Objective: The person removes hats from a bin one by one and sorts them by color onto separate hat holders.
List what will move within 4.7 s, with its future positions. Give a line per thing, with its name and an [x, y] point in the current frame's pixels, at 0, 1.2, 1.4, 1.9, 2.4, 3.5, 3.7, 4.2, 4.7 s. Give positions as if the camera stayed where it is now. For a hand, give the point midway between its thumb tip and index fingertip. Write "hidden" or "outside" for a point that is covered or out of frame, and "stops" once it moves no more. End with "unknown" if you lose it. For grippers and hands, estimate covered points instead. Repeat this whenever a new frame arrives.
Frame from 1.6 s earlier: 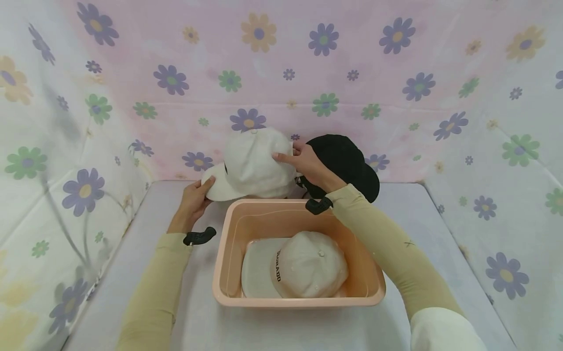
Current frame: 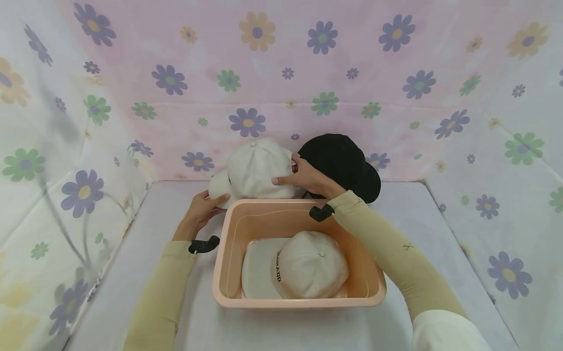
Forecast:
left hand: [219, 193] [206, 200] [205, 191] [237, 178] [289, 209] [326, 240] [322, 245] [318, 253] [318, 253]
right hand: [276, 165] [283, 168] [295, 164] [343, 202] [344, 249] stops

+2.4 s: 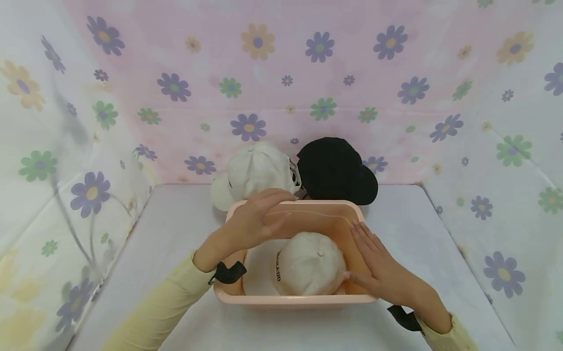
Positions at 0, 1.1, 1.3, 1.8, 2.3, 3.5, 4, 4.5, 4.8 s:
white baseball cap with dark lettering: [302, 264] [302, 264] [302, 267] [303, 267] [304, 267] [309, 260] [307, 246] [299, 226] [296, 210]
left hand: [288, 209] [324, 240] [321, 245] [316, 254] [316, 253] [319, 226] [310, 211] [299, 191] [290, 169]

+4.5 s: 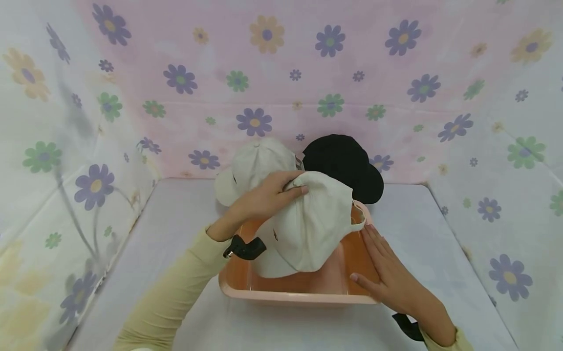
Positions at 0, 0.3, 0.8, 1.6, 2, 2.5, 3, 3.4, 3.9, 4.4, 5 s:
white baseball cap with dark lettering: [306, 224] [305, 208] [278, 151] [268, 167] [267, 169] [268, 169] [267, 168] [263, 167] stops
left hand: [306, 189] [298, 167] [272, 108] [265, 136] [269, 141] [267, 143] [259, 138] [245, 131] [218, 156] [207, 176] [208, 183]

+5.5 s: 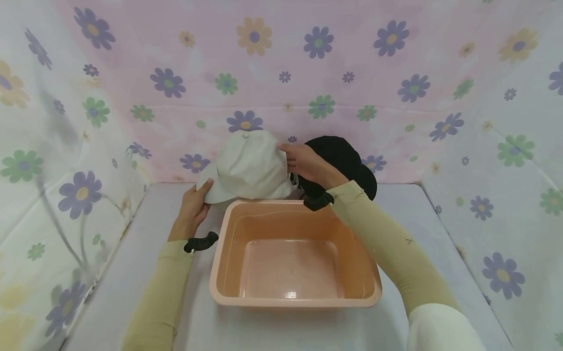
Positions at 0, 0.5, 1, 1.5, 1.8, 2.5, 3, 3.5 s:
left hand: [205, 178] [205, 169] [208, 180] [208, 180] [208, 179] [209, 185] [213, 194] [213, 194]
right hand: [273, 146] [272, 149] [268, 169] [270, 168] [268, 172] [274, 169] [274, 174] [272, 176]

